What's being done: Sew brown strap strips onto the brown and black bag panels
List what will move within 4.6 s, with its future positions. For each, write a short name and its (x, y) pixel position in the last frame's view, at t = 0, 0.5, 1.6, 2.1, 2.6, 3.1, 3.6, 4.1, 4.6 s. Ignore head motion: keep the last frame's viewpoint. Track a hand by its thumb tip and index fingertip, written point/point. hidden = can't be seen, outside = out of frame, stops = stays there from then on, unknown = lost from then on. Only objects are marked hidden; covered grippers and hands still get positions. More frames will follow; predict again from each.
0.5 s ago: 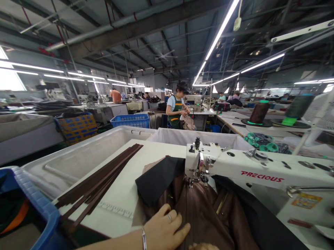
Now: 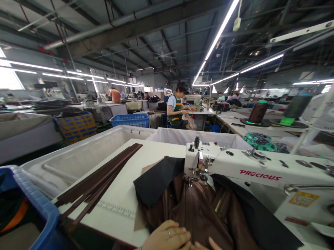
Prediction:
brown and black bag panel: (196, 210) (198, 217) (198, 216) (198, 213) (198, 210) (198, 205) (198, 196) stops
left hand: (190, 249)/(192, 242) outside/(191, 239) outside/(195, 247) outside/(195, 244) outside/(196, 240) (184, 248)/(194, 224) (184, 229)/(194, 211) (183, 243)/(192, 234) (184, 242)/(192, 236)

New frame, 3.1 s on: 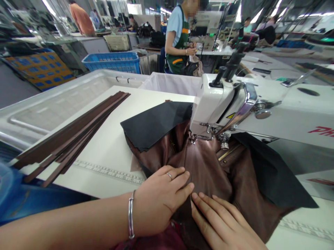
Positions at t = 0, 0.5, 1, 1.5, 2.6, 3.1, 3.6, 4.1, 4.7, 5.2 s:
brown and black bag panel: (202, 167) (204, 157) (202, 158) (202, 160) (202, 158) (203, 153) (198, 149) (192, 142) (181, 120) (180, 111)
left hand: (182, 211)/(196, 187) (182, 189)/(197, 171) (181, 209)/(193, 198) (183, 210)/(193, 203) (187, 227)/(195, 211) (193, 200)/(197, 171) (187, 194)/(193, 186) (185, 175)/(191, 174) (184, 159)/(190, 157) (186, 148)/(191, 146)
right hand: (206, 228)/(190, 209) (207, 220)/(191, 197) (209, 225)/(196, 209) (207, 228)/(197, 212) (208, 230)/(196, 214) (206, 227)/(192, 213) (200, 207)/(192, 191) (199, 189)/(193, 173) (198, 170)/(194, 154) (197, 161)/(196, 146)

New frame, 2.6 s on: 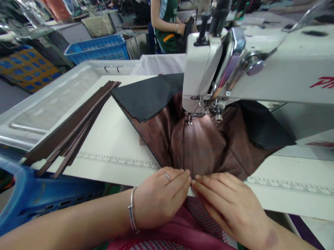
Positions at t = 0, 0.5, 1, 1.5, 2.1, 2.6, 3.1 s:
brown and black bag panel: (197, 135) (198, 131) (193, 127) (187, 122) (174, 101) (172, 93) (172, 91)
left hand: (186, 196)/(193, 183) (191, 174)/(194, 149) (185, 169)/(191, 162) (182, 154)/(188, 152) (181, 140)/(187, 138) (183, 129)/(188, 128) (183, 129)/(188, 128)
right hand: (206, 197)/(194, 185) (204, 194)/(191, 185) (198, 179)/(189, 167) (197, 165)/(190, 151) (195, 148)/(191, 134) (194, 140)/(192, 126) (194, 139)/(192, 125)

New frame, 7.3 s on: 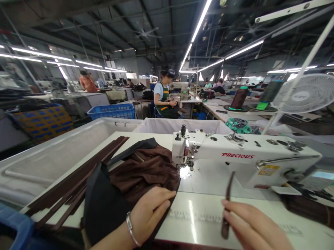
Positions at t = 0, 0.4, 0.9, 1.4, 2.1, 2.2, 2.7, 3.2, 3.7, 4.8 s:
brown and black bag panel: (133, 182) (131, 188) (131, 188) (131, 188) (135, 196) (136, 194) (142, 181) (143, 179) (146, 174) (145, 173)
short brown strip: (228, 205) (166, 212) (173, 219) (174, 218) (183, 186) (183, 175) (179, 177) (179, 177) (177, 176) (179, 174)
left hand: (169, 203)/(177, 195) (169, 194)/(175, 198) (176, 221)/(176, 221) (173, 219)/(172, 220) (167, 179)/(168, 178) (171, 175)/(171, 175) (173, 175)/(175, 175) (175, 173)/(176, 174) (174, 176)/(176, 177) (177, 175)/(178, 176)

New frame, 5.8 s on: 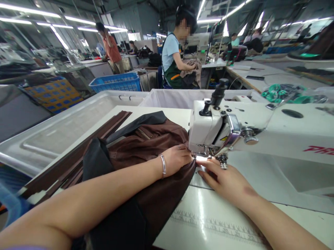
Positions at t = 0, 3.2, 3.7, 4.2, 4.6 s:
brown and black bag panel: (138, 170) outside outside outside outside
left hand: (192, 162)/(194, 162) (225, 209)/(226, 199) outside (159, 248)/(171, 244) (199, 220)/(198, 182)

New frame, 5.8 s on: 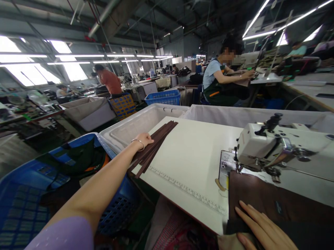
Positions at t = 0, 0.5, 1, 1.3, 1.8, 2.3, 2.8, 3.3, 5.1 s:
brown and black bag panel: hidden hidden (279, 216) outside outside outside (325, 241) (329, 242) outside
long brown strap strip: (156, 141) (157, 141) (158, 144) (226, 193) (224, 233) (238, 231) (239, 223) (241, 223) (247, 235)
long brown strap strip: hidden (168, 140) (169, 147) stops
left hand: (156, 139)/(152, 141) (166, 144)/(160, 144) (165, 148)/(160, 147) (211, 237)/(207, 233) (222, 185)/(233, 184) (234, 196)/(245, 188) (232, 190)/(239, 181) (234, 187)/(242, 180) (235, 227)/(234, 202)

